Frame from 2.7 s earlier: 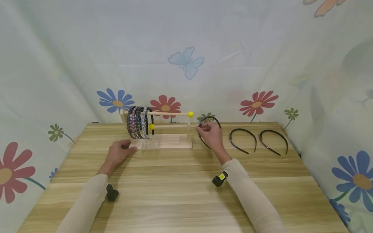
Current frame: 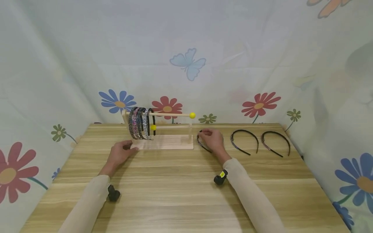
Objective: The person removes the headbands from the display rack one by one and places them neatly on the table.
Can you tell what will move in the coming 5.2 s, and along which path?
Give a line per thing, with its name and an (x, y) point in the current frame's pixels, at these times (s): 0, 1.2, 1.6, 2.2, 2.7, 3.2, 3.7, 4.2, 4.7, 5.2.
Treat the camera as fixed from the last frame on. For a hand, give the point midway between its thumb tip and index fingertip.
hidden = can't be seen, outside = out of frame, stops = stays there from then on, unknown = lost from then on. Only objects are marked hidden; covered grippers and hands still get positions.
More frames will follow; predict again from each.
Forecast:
black headband with silver rhinestones: (149, 123) (149, 123) (149, 123) (149, 123) (149, 123) (150, 123) (149, 122) (154, 120) (159, 117) (165, 114)
right hand: (197, 132) (191, 126) (178, 125) (156, 125) (147, 126) (145, 126) (144, 127) (150, 124) (155, 122) (160, 120)

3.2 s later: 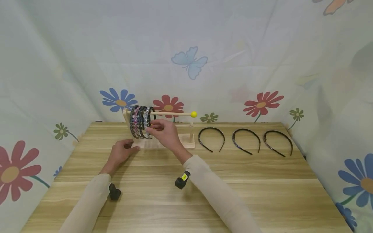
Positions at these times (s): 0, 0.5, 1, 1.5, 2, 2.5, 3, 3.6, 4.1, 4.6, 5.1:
black headband with silver rhinestones: (151, 122) (150, 121) (155, 119) (160, 116) (166, 113) (174, 111) (182, 110) (196, 110) (214, 112) (229, 115) (248, 126)
right hand: (146, 125) (145, 126) (151, 123) (156, 121) (161, 119) (169, 117) (176, 116) (189, 115) (202, 117) (216, 118) (232, 127)

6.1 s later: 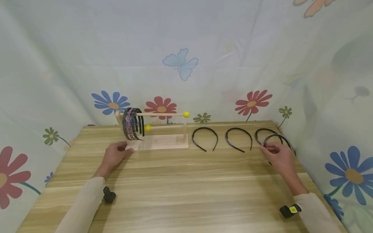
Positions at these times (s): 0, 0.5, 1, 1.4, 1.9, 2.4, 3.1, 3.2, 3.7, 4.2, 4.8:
black headband with silver rhinestones: (277, 150) (288, 163) (288, 168) stops
right hand: (257, 146) (267, 155) (266, 158) (266, 160) (265, 159) (258, 147) (225, 130) (219, 129) (193, 127) (172, 122) (145, 123)

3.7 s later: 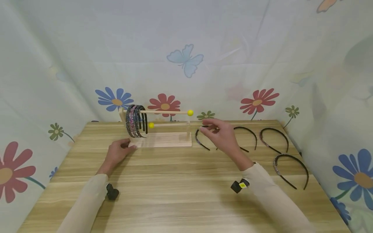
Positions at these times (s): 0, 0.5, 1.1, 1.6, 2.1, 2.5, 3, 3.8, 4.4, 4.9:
black toothed headband with dark stones: (141, 121) (141, 121) (141, 121) (141, 121) (141, 121) (141, 120) (142, 120) (154, 117) (160, 113) (168, 106)
right hand: (197, 125) (175, 120) (148, 121) (139, 125) (135, 126) (135, 126) (136, 127) (149, 123) (155, 120) (162, 114)

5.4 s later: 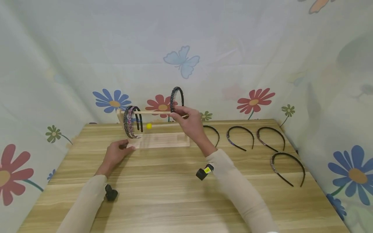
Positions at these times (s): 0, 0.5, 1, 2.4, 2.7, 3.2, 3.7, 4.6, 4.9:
black toothed headband with dark stones: (177, 104) (189, 105) (202, 108) (242, 141) (246, 150) (250, 160) (252, 165) stops
right hand: (169, 112) (178, 112) (188, 115) (222, 142) (226, 150) (230, 157) (232, 161) (233, 160) (232, 150)

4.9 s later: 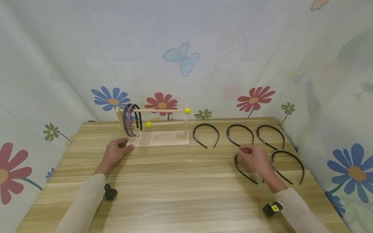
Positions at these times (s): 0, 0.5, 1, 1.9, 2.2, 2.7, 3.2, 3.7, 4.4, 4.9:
black headband with pink and purple rhinestones: (134, 120) (134, 120) (134, 120) (134, 120) (134, 120) (133, 120) (134, 120) (139, 117) (151, 114) (158, 109)
right hand: (232, 149) (208, 135) (180, 127) (137, 124) (131, 123) (128, 124) (128, 124) (134, 122) (146, 118) (153, 114)

